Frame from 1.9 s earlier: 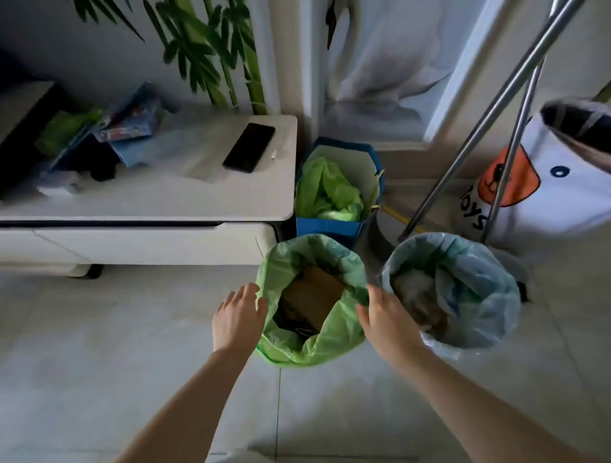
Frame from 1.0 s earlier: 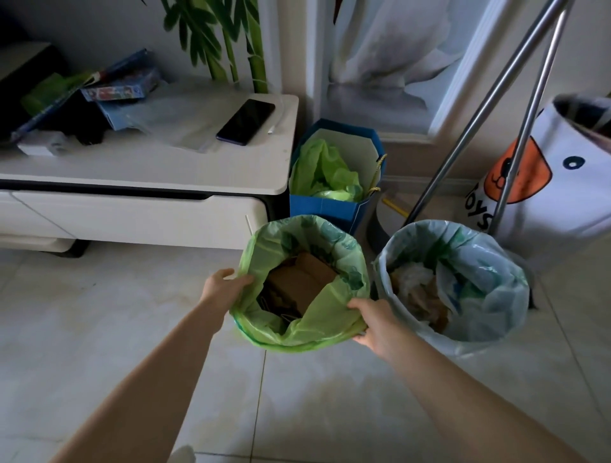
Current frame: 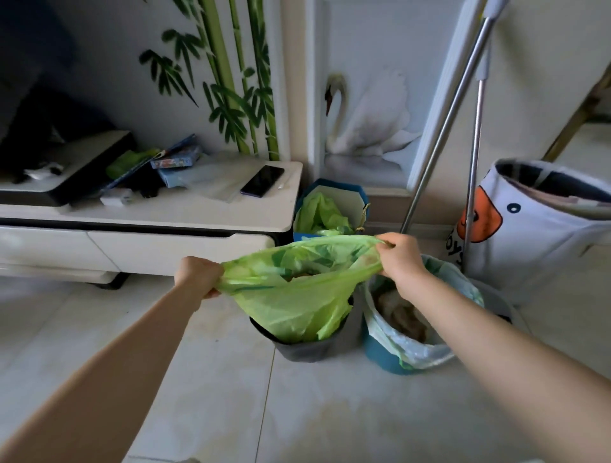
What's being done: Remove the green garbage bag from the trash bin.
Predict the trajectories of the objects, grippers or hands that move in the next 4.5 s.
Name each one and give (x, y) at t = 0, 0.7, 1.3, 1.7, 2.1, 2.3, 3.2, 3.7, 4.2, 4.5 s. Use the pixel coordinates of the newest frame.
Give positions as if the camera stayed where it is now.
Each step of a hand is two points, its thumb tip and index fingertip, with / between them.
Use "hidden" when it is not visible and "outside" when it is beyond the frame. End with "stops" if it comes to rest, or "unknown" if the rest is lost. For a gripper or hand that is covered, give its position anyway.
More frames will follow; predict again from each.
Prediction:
green garbage bag: (300, 287) (295, 236) (319, 388) (316, 459) (315, 447) (320, 456) (316, 447) (282, 398) (287, 373) (287, 373)
left hand: (221, 272)/(221, 270) (164, 147)/(168, 148) (133, 284)/(141, 291) (172, 402)/(175, 398) (186, 455)/(181, 448) (221, 458)/(198, 414) (191, 377)/(193, 381) (157, 340)/(163, 339) (202, 323)/(205, 318) (293, 297)/(296, 295)
right hand: (379, 243)/(368, 238) (412, 117)/(404, 114) (473, 237)/(456, 227) (424, 354)/(415, 346) (422, 398)/(415, 389) (413, 415)/(414, 401) (438, 393)/(425, 392) (390, 352)/(386, 348) (407, 339)/(403, 340) (461, 338)/(468, 350)

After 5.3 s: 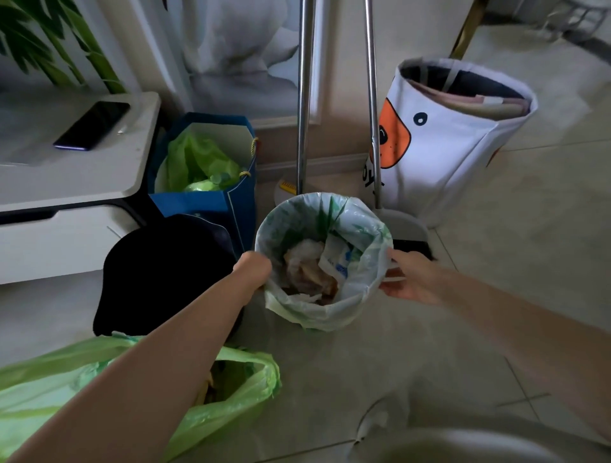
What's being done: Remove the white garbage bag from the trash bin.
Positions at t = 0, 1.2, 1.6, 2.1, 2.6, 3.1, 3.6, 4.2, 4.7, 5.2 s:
white garbage bag: (324, 261) (328, 268) (325, 255) (322, 246) (319, 239) (320, 236) (346, 189) hidden hidden hidden
left hand: (264, 265)/(262, 266) (216, 259)/(217, 257) (288, 273)/(270, 271) (308, 279)/(278, 270) (256, 239)/(261, 256) (273, 252)/(273, 229) (211, 114)/(212, 100) unknown
right hand: (382, 257)/(375, 263) (422, 277)/(426, 263) (361, 222)/(380, 224) (331, 211)/(355, 217) (355, 182)/(354, 185) (359, 165)/(361, 177) (493, 0)/(490, 21) unknown

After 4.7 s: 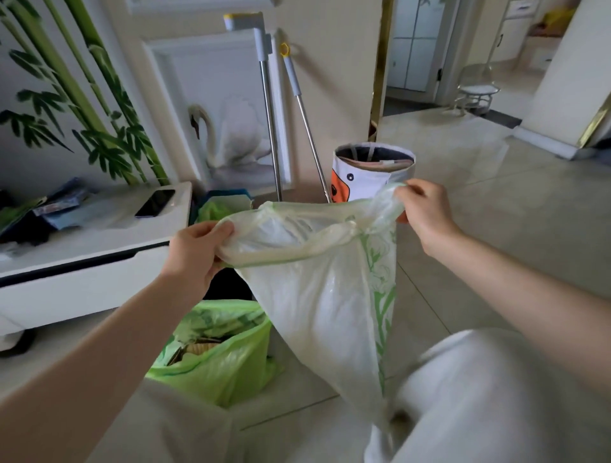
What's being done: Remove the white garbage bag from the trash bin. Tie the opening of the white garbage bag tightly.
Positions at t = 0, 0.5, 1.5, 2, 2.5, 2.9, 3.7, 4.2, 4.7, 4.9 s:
white garbage bag: (325, 291) (311, 312) (306, 353) (303, 354) (291, 345) (297, 346) (297, 366) (303, 364) (319, 368) (318, 366)
left hand: (230, 221)/(234, 227) (221, 227)/(224, 231) (247, 337)/(242, 334) (244, 372)/(235, 361) (213, 368)/(209, 370) (224, 355)/(223, 351) (265, 258)/(279, 250) (248, 262)/(257, 246) (335, 311)/(315, 296) (316, 304)/(308, 312)
right hand: (400, 194)/(396, 203) (379, 190)/(373, 198) (366, 309)/(363, 311) (341, 310)/(351, 312) (343, 282)/(342, 284) (343, 268)/(340, 274) (296, 249)/(292, 250) (290, 257)/(289, 261) (286, 256)/(277, 258) (293, 238)/(287, 247)

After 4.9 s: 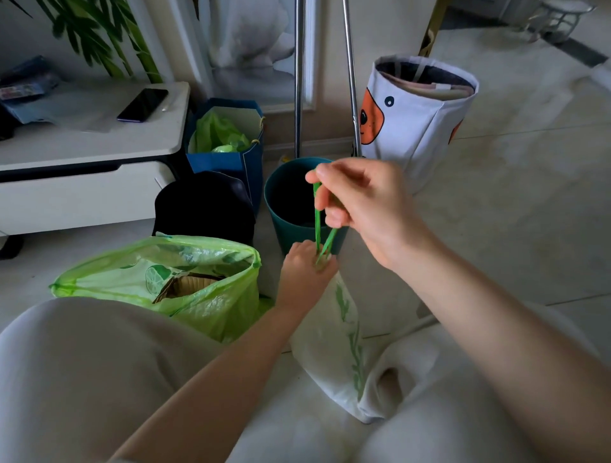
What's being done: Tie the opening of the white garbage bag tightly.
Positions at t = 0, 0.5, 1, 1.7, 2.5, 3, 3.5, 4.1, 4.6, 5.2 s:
white garbage bag: (329, 339) (316, 337) (305, 339) (270, 335) (298, 344) (301, 345) (297, 340) (298, 343) (293, 344) (283, 348)
left hand: (331, 259)/(321, 266) (320, 263)/(304, 275) (302, 269)/(300, 255) (291, 243)/(287, 254) (310, 271)/(320, 275) (306, 271)/(307, 287) (288, 251)/(299, 263) (285, 270)/(289, 268) (273, 268)/(272, 258) (261, 271)/(270, 266)
right hand: (321, 173)/(309, 184) (313, 187)/(299, 170) (318, 182)/(306, 161) (349, 167)/(339, 165) (327, 165)/(318, 174) (295, 227)/(306, 238) (304, 267)/(309, 285) (285, 270)/(284, 268) (279, 274)/(281, 276) (284, 271)/(282, 274)

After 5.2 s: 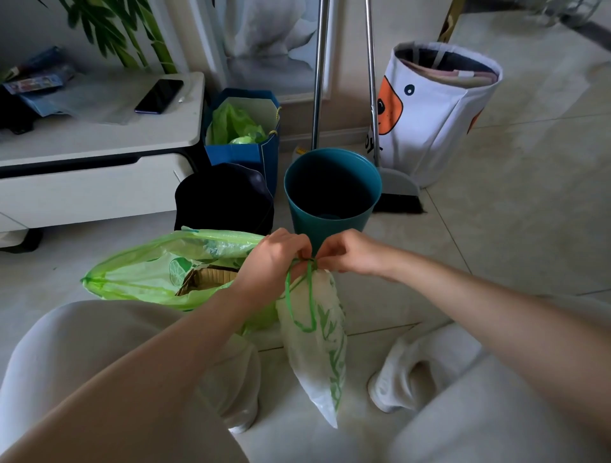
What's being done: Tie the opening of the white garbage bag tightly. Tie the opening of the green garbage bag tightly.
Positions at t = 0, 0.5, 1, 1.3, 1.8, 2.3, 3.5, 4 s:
green garbage bag: (189, 272) (189, 272) (189, 272) (189, 272) (189, 272) (189, 272) (163, 274) (134, 270)
white garbage bag: (314, 339) (315, 338) (313, 338) (317, 334) (320, 340) (344, 307) (323, 305) (323, 305)
left hand: (292, 263)/(302, 258) (301, 272)/(312, 265) (315, 266)/(310, 264) (305, 257)/(305, 258) (263, 279)/(259, 285) (269, 250)/(265, 256) (175, 305)/(178, 317) (178, 309)/(186, 309)
right hand: (316, 263)/(314, 266) (334, 260)/(346, 254) (339, 221)/(319, 226) (342, 218)/(336, 233) (350, 287)/(352, 280) (365, 233)/(356, 230) (238, 214)/(223, 214) (217, 227)/(203, 221)

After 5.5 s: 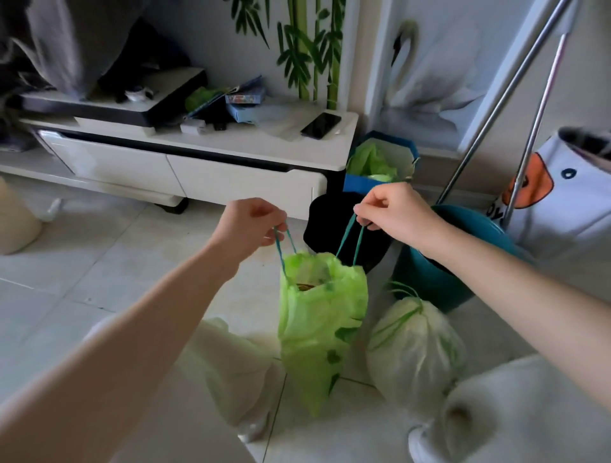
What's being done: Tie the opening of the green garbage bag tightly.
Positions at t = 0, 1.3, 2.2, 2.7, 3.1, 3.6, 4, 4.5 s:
green garbage bag: (321, 325) (423, 356) (414, 355) (418, 354) (401, 353) (406, 361) (390, 366) (381, 360)
left hand: (281, 219)/(283, 221) (383, 281)/(374, 272) (357, 292)/(356, 280) (352, 283)/(351, 290) (356, 285)/(354, 298) (381, 321)/(377, 324) (374, 308)/(372, 321) (358, 294)/(364, 298)
right hand: (355, 210)/(359, 220) (379, 231)/(365, 219) (387, 240)/(370, 223) (412, 211)/(405, 210) (422, 216)/(415, 220) (409, 219)/(396, 222) (373, 287)/(369, 259) (374, 300)/(381, 323)

